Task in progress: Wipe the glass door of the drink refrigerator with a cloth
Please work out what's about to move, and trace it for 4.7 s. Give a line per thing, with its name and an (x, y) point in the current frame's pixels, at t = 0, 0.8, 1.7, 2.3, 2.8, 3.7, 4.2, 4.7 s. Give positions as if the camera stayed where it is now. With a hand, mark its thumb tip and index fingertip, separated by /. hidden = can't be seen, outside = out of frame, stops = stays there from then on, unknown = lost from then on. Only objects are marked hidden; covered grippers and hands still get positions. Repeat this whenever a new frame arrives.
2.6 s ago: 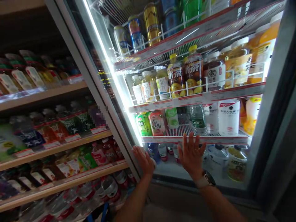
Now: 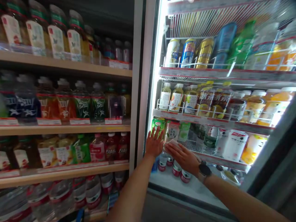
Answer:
small pale cleaning cloth: (171, 148) (193, 133) (176, 123) (175, 148) (185, 130) (202, 105) (175, 156) (193, 133)
right hand: (176, 156)/(165, 150) (201, 141)/(188, 135) (176, 134)/(167, 124) (182, 153)/(170, 151) (184, 140)/(177, 132) (199, 118)/(195, 108) (178, 162)/(168, 157) (198, 140)/(187, 135)

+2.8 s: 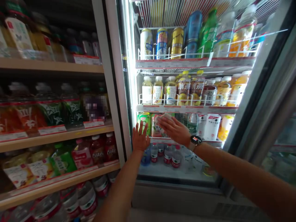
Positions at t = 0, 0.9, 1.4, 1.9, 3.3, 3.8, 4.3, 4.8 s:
small pale cleaning cloth: (165, 121) (176, 95) (160, 147) (173, 123) (159, 103) (157, 146) (173, 96) (163, 150)
right hand: (166, 131)/(158, 124) (176, 108)/(168, 99) (164, 152)/(154, 149) (178, 128)/(167, 126) (162, 114)/(151, 107) (161, 151)/(152, 148) (177, 107)/(166, 100) (167, 155)/(158, 153)

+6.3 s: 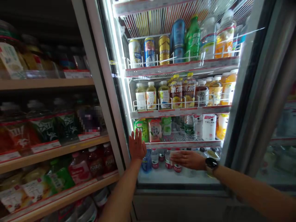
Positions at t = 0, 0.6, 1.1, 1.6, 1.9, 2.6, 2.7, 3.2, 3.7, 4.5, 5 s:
small pale cleaning cloth: (176, 157) (151, 137) (157, 150) (190, 125) (192, 133) (203, 124) (216, 108) (199, 139) (230, 133) (228, 135) (224, 137)
left hand: (143, 141)/(140, 132) (143, 142)/(140, 132) (144, 143)/(139, 133) (143, 142)/(139, 131) (143, 142)/(139, 131) (182, 133)/(187, 121) (190, 127)/(194, 114) (191, 124)/(196, 112) (191, 124)/(195, 112) (188, 142)/(190, 131) (189, 144)/(189, 132)
right hand: (180, 160)/(170, 161) (153, 145)/(143, 141) (162, 156)/(152, 153) (196, 134)/(185, 128) (198, 142)/(189, 135) (207, 133)/(199, 124) (212, 123)/(210, 109) (201, 147)/(193, 138) (225, 140)/(233, 128) (221, 142)/(229, 130) (208, 141)/(221, 133)

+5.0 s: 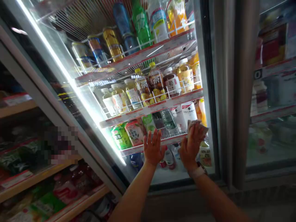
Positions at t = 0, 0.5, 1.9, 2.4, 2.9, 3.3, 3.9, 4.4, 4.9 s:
small pale cleaning cloth: (197, 130) (180, 133) (213, 133) (170, 140) (212, 135) (192, 135) (193, 134) (204, 131) (151, 143)
left hand: (164, 145)/(159, 133) (161, 143)/(159, 133) (162, 143)/(159, 133) (162, 144)/(160, 133) (162, 143)/(160, 133) (164, 145)/(160, 133) (163, 145)/(160, 134) (129, 146)/(119, 137) (129, 147)/(119, 139)
right hand: (183, 138)/(191, 127) (177, 143)/(176, 131) (207, 140)/(214, 128) (164, 147)/(164, 137) (204, 142)/(209, 131) (179, 144)/(186, 133) (189, 143)/(191, 132) (192, 138)/(202, 127) (145, 153)/(145, 142)

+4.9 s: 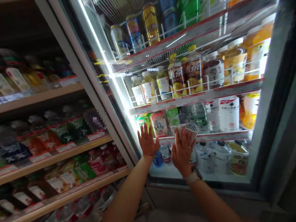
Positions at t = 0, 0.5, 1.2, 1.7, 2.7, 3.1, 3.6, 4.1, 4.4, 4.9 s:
small pale cleaning cloth: (184, 135) (149, 127) (128, 92) (142, 132) (131, 108) (145, 143) (123, 121) (131, 135) (120, 112) (150, 148)
left hand: (157, 136)/(150, 126) (139, 143)/(131, 131) (137, 104)/(127, 86) (147, 133)/(143, 123) (142, 112)/(129, 100) (152, 144)/(144, 135) (132, 123)/(119, 116) (140, 136)/(127, 129) (129, 114)/(114, 106) (158, 149)/(150, 141)
right hand: (174, 144)/(177, 132) (144, 141)/(145, 124) (150, 99)/(137, 84) (153, 117)/(147, 102) (158, 129)/(154, 117) (159, 137)/(156, 126) stops

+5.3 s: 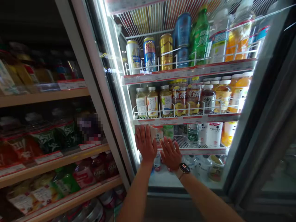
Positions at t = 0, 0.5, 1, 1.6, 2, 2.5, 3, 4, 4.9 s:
small pale cleaning cloth: (148, 134) (151, 153) (149, 131) (171, 161) (167, 115) (174, 143) (182, 143) (160, 154) (153, 157)
left hand: (154, 137)/(147, 127) (157, 156)/(152, 148) (156, 137)/(152, 126) (177, 165)/(181, 157) (175, 122)/(172, 109) (187, 152)/(182, 138) (180, 155)/(168, 138) (141, 135)/(134, 125) (140, 135)/(134, 125)
right hand: (161, 151)/(160, 141) (161, 150)/(160, 140) (172, 151)/(165, 141) (189, 141)/(189, 132) (190, 141)/(189, 132) (190, 142)/(189, 133) (175, 161)/(178, 148) (170, 156)/(156, 156) (158, 161)/(150, 158)

